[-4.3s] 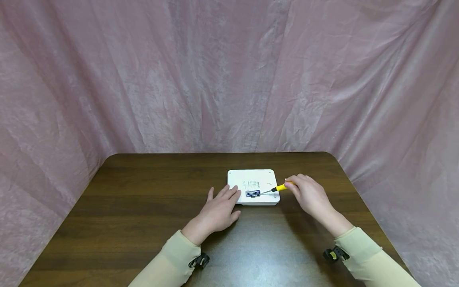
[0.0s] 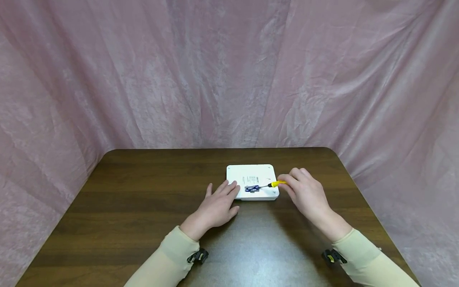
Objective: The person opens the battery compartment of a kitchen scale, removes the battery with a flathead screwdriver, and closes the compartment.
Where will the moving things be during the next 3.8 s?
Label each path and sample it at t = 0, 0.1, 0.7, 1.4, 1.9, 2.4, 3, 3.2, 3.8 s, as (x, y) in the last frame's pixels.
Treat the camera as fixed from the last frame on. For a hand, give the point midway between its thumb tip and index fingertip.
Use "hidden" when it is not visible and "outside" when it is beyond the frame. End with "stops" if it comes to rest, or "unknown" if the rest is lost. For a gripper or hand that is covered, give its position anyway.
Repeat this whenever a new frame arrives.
yellow-handled flathead screwdriver: (274, 184) (273, 184) (269, 186) (273, 184) (279, 186) (283, 185) (293, 176) (298, 174) (310, 174)
right hand: (276, 183) (276, 183) (271, 186) (276, 183) (284, 187) (290, 186) (298, 181) (302, 180) (314, 180)

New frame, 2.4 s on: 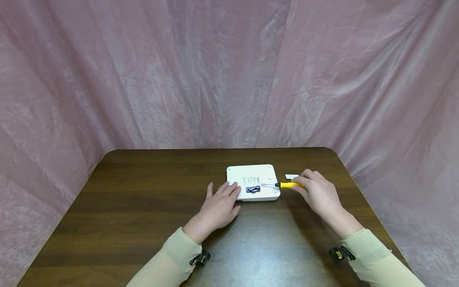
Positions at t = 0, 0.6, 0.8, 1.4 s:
yellow-handled flathead screwdriver: (283, 185) (294, 176) (299, 174) (311, 174)
right hand: (290, 186) (298, 181) (302, 180) (314, 180)

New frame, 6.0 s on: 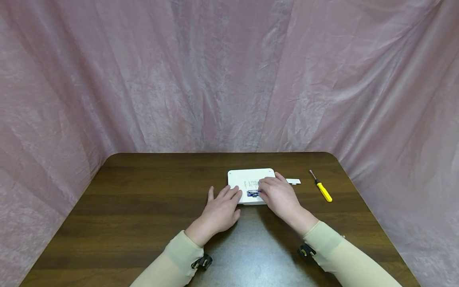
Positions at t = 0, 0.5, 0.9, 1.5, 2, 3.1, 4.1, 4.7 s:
small blue battery: (254, 191) (256, 191) (263, 188) (279, 182) (295, 184) (305, 190) (303, 193) (303, 194)
right hand: (257, 192) (259, 191) (265, 190) (283, 186) (298, 187) (309, 193) (305, 195) (304, 195)

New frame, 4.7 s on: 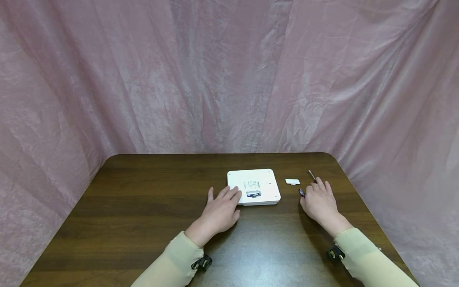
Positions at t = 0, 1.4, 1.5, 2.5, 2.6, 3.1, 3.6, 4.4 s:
right hand: (303, 195) (277, 183) (275, 183) (257, 195) stops

